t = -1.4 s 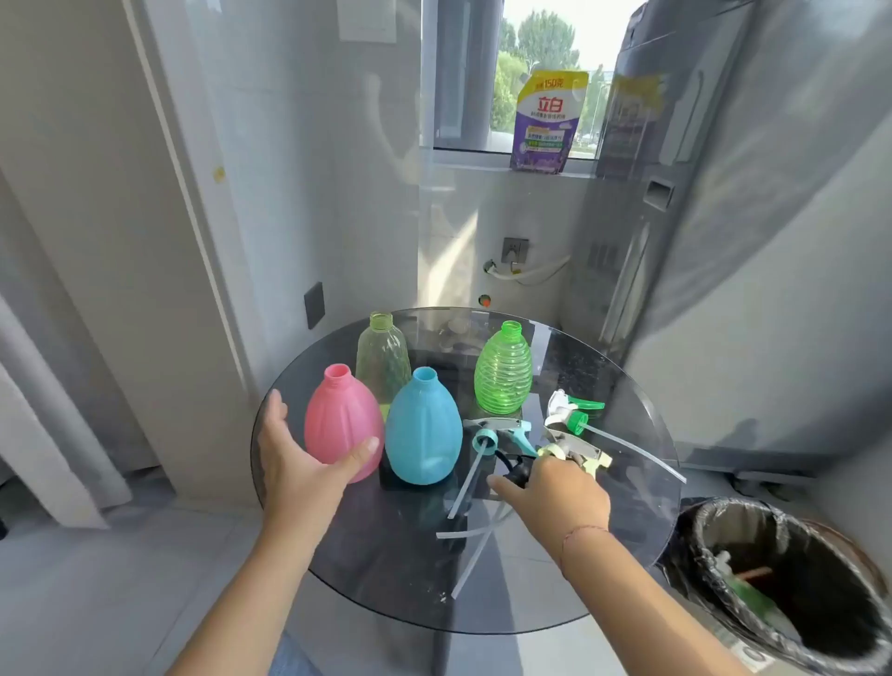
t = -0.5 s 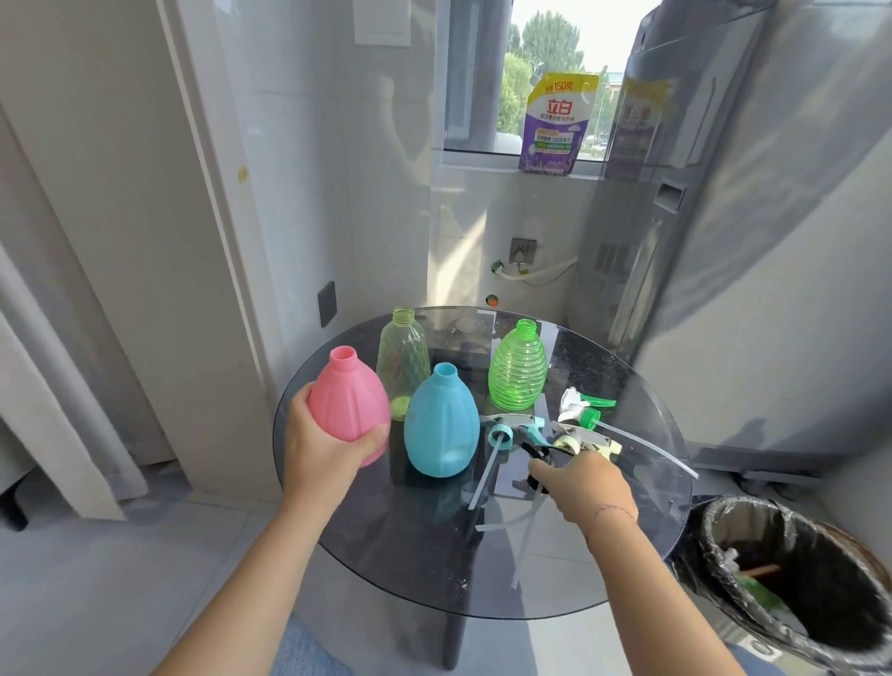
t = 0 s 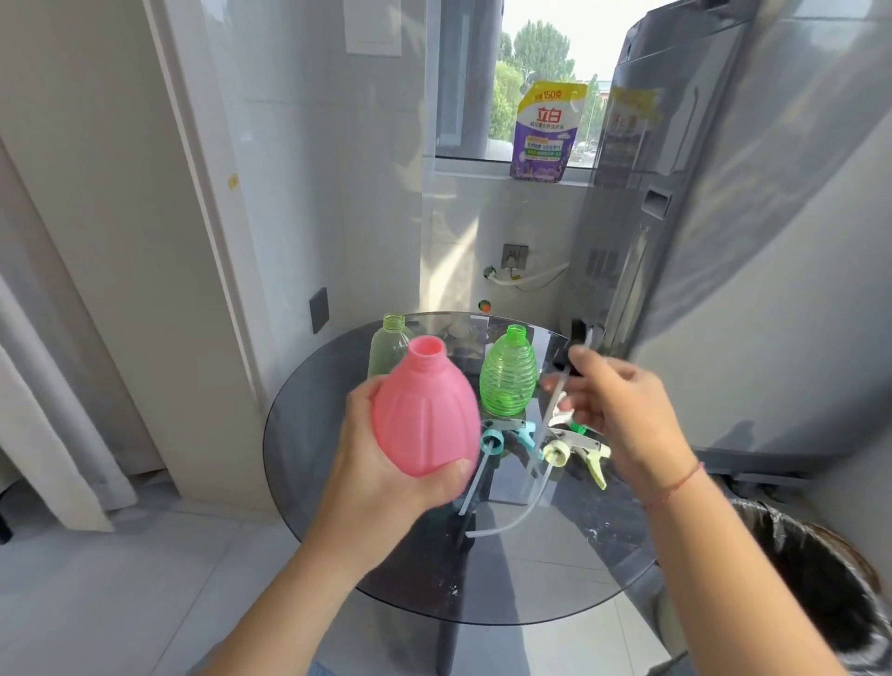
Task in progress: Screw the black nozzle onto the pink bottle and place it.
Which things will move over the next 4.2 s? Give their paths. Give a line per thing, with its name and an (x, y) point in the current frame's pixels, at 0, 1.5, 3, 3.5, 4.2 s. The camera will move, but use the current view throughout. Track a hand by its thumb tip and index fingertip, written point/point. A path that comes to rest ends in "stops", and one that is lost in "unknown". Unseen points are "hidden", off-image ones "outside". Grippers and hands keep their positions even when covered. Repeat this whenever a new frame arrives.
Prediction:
pink bottle: (425, 410) (523, 458) (563, 472) (534, 456) (302, 327)
black spray nozzle: (577, 343) (548, 319) (586, 321) (561, 315) (306, 211)
left hand: (472, 475)/(402, 374) (550, 505)/(525, 398) (610, 579)/(554, 416) (601, 545)/(509, 408) (334, 357)/(295, 286)
right hand: (567, 349)/(556, 371) (544, 345)/(506, 343) (573, 348)/(539, 363) (546, 352)/(513, 356) (301, 253)/(300, 268)

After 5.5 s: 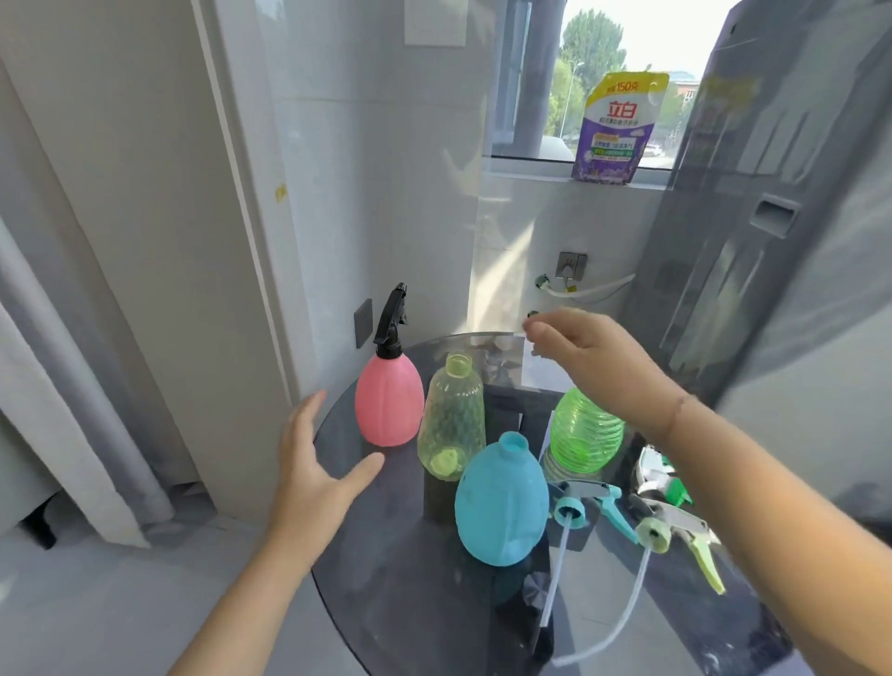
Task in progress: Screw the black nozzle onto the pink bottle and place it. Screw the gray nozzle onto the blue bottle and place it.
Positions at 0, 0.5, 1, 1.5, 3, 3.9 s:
blue bottle: (502, 502) (512, 499) (516, 497) (501, 529) outside (656, 578)
gray and blue spray nozzle: (585, 500) (585, 500) (574, 496) (623, 443) (714, 437) (689, 393)
left hand: (384, 456)/(328, 388) (555, 534)/(488, 432) (554, 543)/(476, 440) (547, 577)/(477, 485) outside/(750, 600) (740, 646)/(651, 485)
right hand: (532, 325)/(520, 337) (617, 527)/(654, 560) (561, 483)/(598, 512) (610, 451)/(607, 483) (749, 495)/(634, 462) (668, 444)/(639, 426)

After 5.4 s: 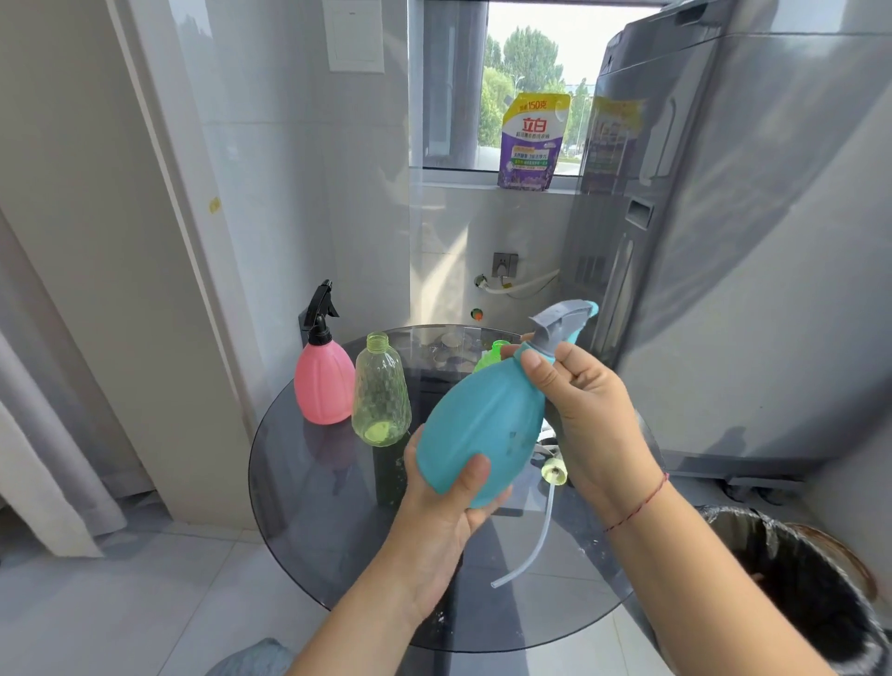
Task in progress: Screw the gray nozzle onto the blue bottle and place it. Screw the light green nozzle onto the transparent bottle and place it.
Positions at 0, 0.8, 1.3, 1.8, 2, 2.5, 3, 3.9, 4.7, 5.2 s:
blue bottle: (482, 431) (493, 456) (498, 471) (501, 466) (488, 481) (485, 477) (338, 462) (388, 414) (397, 379) (397, 381)
gray and blue spray nozzle: (556, 328) (558, 338) (544, 354) (539, 357) (513, 361) (493, 359) (329, 360) (391, 333) (394, 312) (397, 312)
transparent pale green bottle: (379, 392) (379, 392) (379, 392) (379, 392) (379, 392) (379, 392) (379, 392) (451, 421) (467, 426) (464, 428)
left hand: (489, 455)/(466, 411) (445, 434)/(520, 460) (499, 511)/(504, 453) (540, 519)/(487, 440) (526, 528)/(490, 430) (526, 517)/(481, 425) (375, 480)/(337, 413) (416, 428)/(376, 375) (418, 392)/(374, 353) (423, 397)/(374, 342)
right hand: (526, 354)/(511, 352) (539, 366)/(513, 360) (528, 383)/(505, 380) (506, 387)/(503, 388) (495, 396)/(481, 385) (479, 400)/(470, 380) (408, 403)/(429, 377) (434, 421)/(472, 374) (448, 440)/(484, 400) (443, 442)/(487, 397)

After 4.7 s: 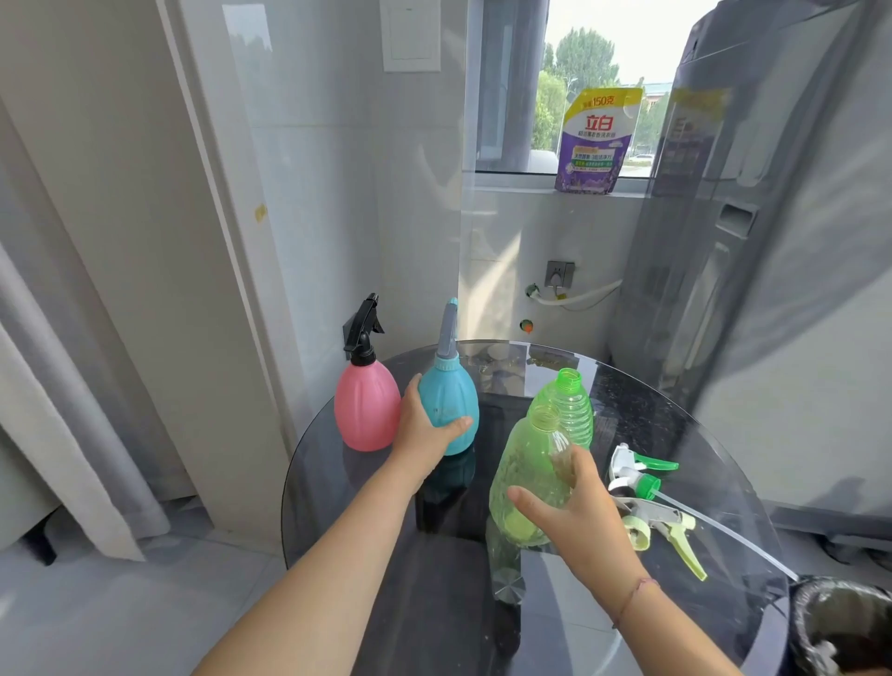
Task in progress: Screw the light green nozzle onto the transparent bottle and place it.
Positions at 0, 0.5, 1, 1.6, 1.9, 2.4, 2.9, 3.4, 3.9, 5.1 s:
transparent pale green bottle: (532, 475) (529, 479) (512, 513) (511, 534) (511, 539) (549, 584) (553, 612) (567, 570) (597, 619) (574, 576)
light green and gray spray nozzle: (658, 524) (658, 524) (658, 524) (641, 528) (630, 532) (818, 199) (792, 210) (632, 360) (627, 402) (647, 390)
left hand: (470, 421)/(423, 374) (477, 430)/(424, 364) (540, 581)/(503, 469) (539, 589)/(498, 508) (538, 597)/(500, 513) (578, 655)/(540, 540) (589, 669)/(539, 551) (606, 626)/(556, 508) outside/(594, 540) (562, 592)/(539, 504)
right hand: (507, 487)/(549, 438) (502, 490)/(552, 435) (491, 544)/(518, 480) (618, 496)/(662, 528) (608, 519)/(644, 543) (783, 217)/(754, 228) (761, 232)/(729, 239) (619, 377)/(600, 376) (620, 414)/(582, 419) (600, 417)/(578, 415)

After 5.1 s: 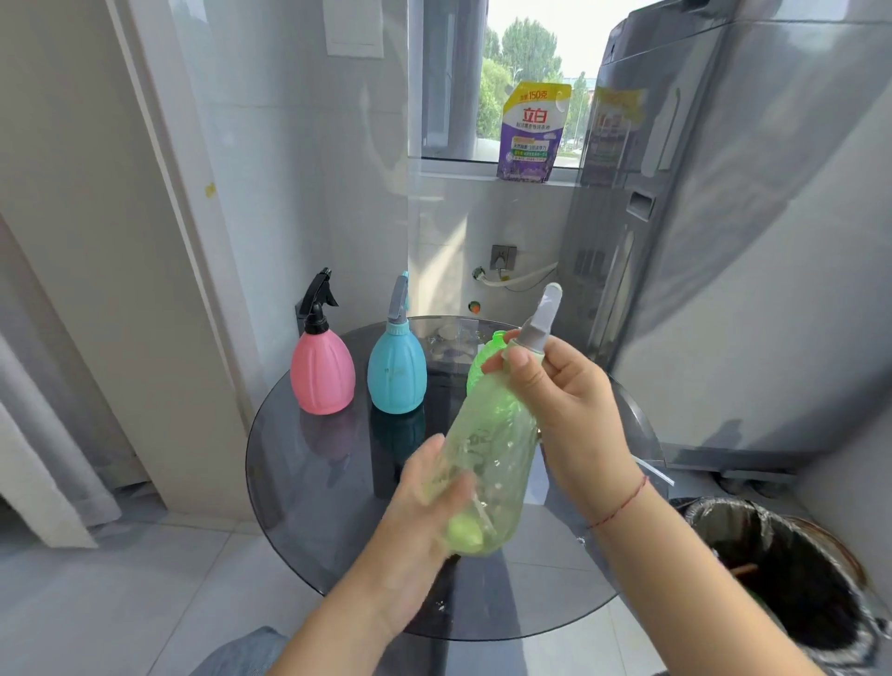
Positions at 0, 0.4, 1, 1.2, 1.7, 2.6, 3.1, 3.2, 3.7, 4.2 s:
transparent pale green bottle: (486, 460) (472, 437) (502, 465) (506, 477) (507, 461) (490, 455) (447, 404) (445, 397) (462, 384) (476, 352)
light green and gray spray nozzle: (539, 323) (551, 317) (537, 321) (519, 333) (538, 342) (507, 351) (449, 318) (448, 314) (469, 309) (483, 285)
green ribbed bottle: (485, 365) (485, 365) (485, 365) (485, 365) (485, 365) (485, 365) (485, 365) (493, 357) (518, 348) (533, 397)
left hand: (480, 476)/(471, 433) (511, 491)/(446, 420) (529, 541)/(494, 450) (531, 549)/(508, 475) (558, 521)/(489, 430) (535, 502)/(492, 418) (475, 427)/(428, 385) (473, 419)/(425, 382) (487, 410)/(441, 373) (497, 373)/(452, 353)
right hand: (509, 349)/(496, 353) (525, 342)/(520, 374) (512, 348)/(506, 369) (492, 360)/(481, 371) (508, 376)/(538, 402) (478, 389)/(482, 382) (487, 365)/(528, 334) (477, 362)/(517, 331) (502, 359)/(529, 341) (498, 433)/(521, 397)

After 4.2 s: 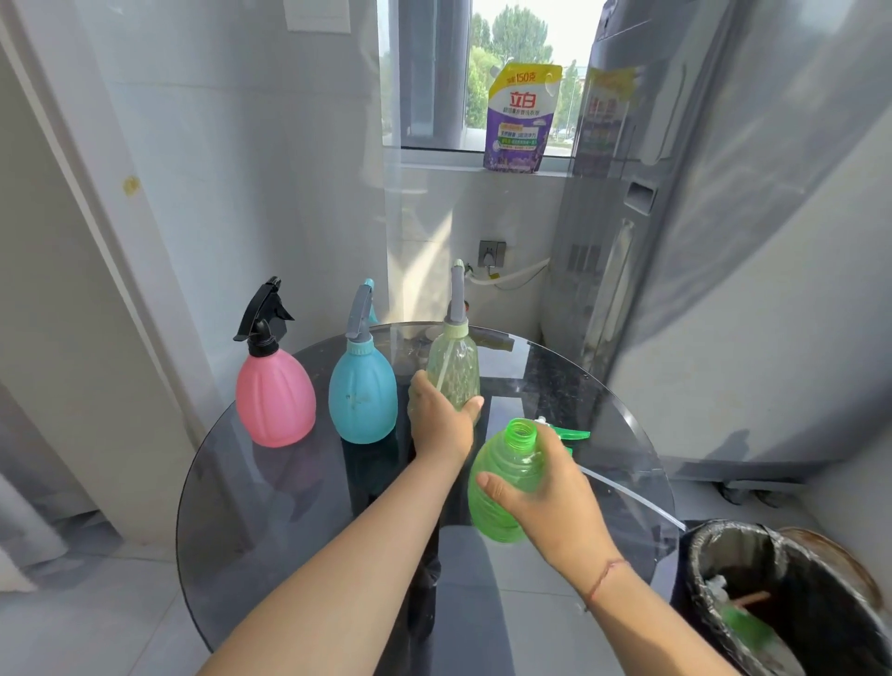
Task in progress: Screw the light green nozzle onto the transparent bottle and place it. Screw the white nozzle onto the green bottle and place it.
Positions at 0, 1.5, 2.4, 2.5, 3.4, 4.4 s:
transparent pale green bottle: (453, 374) (440, 393) stops
green ribbed bottle: (507, 481) (502, 490) (495, 619) (491, 611) (507, 656) (506, 577)
white and green spray nozzle: (559, 433) (567, 412) (546, 352) (525, 392) (523, 414) (572, 375)
left hand: (479, 395)/(428, 372) (537, 531)/(488, 453) (551, 625)/(500, 510) (554, 610)/(497, 492) (547, 609)/(521, 514) (564, 605)/(489, 496)
right hand: (476, 477)/(504, 430) (557, 425)/(567, 424) (539, 376)/(523, 371) (520, 412)/(504, 414) (505, 447)/(506, 439) (543, 412)/(524, 412)

